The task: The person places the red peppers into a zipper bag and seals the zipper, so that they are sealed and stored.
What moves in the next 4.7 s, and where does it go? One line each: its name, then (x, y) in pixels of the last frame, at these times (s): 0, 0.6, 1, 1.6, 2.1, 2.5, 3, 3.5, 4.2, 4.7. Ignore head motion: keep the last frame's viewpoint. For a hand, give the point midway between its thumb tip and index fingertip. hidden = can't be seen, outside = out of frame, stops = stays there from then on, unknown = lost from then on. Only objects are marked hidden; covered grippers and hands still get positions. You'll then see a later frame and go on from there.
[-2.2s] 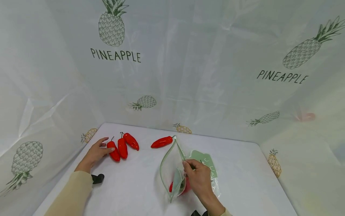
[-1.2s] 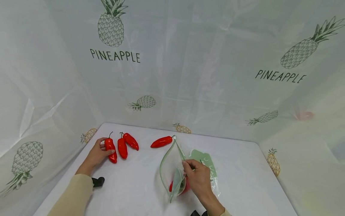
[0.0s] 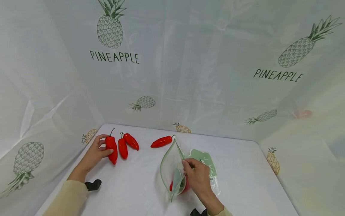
red pepper: (112, 149) (129, 153) (145, 160) (168, 170) (166, 169) (163, 169) (167, 166) (167, 162) (177, 169) (177, 175)
left hand: (109, 144) (127, 147) (144, 155) (168, 162) (168, 162) (167, 165) (170, 160) (170, 159) (178, 160) (173, 160)

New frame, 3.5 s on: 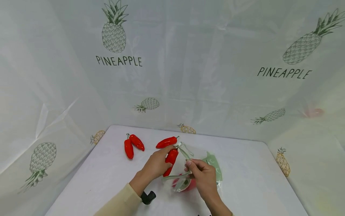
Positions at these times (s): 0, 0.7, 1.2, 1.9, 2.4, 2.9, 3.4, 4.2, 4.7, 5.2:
red pepper: (171, 162) (181, 169) (181, 176) stops
left hand: (174, 158) (182, 160) (177, 160) (149, 144) (142, 140) (135, 140) (127, 140) (126, 144) (126, 144) (123, 142)

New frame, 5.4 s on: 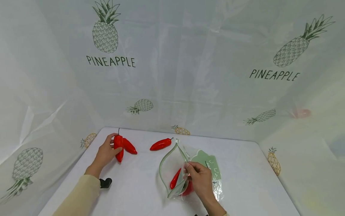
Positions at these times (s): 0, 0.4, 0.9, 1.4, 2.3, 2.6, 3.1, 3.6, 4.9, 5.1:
red pepper: (119, 148) (123, 147) (133, 150) (143, 153) (163, 170) (167, 175) (170, 175) (171, 169) (175, 175) (175, 175)
left hand: (117, 143) (122, 143) (134, 145) (142, 147) (166, 163) (171, 169) (175, 169) (175, 163) (174, 162) (171, 161)

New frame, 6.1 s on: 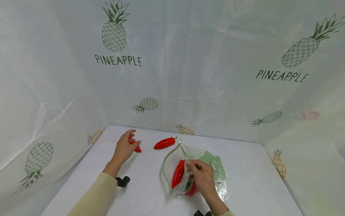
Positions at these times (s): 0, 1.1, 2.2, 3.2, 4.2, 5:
red pepper: (134, 145) (133, 143) (133, 145) (129, 147) (134, 146) (149, 149)
left hand: (136, 137) (128, 138) (131, 141) (130, 141) (133, 140) (149, 142)

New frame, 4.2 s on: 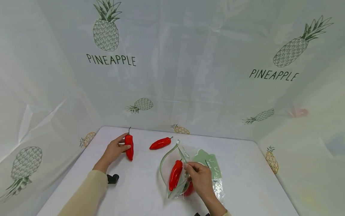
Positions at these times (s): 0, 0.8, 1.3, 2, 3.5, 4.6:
red pepper: (129, 147) (145, 150) (156, 162) (159, 175) (172, 170) (175, 179)
left hand: (127, 141) (145, 143) (159, 154) (166, 168) (174, 163) (177, 171)

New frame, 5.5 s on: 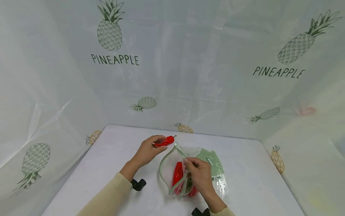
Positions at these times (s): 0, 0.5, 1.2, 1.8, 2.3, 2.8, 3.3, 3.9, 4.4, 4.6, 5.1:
red pepper: (164, 142) (164, 142) (164, 142) (165, 141) (166, 142) (161, 143) (161, 140) (158, 141) (157, 143) (157, 145) (159, 150)
left hand: (166, 145) (162, 135) (166, 133) (169, 136) (172, 140) (167, 139) (164, 135) (159, 135) (159, 137) (160, 138) (162, 144)

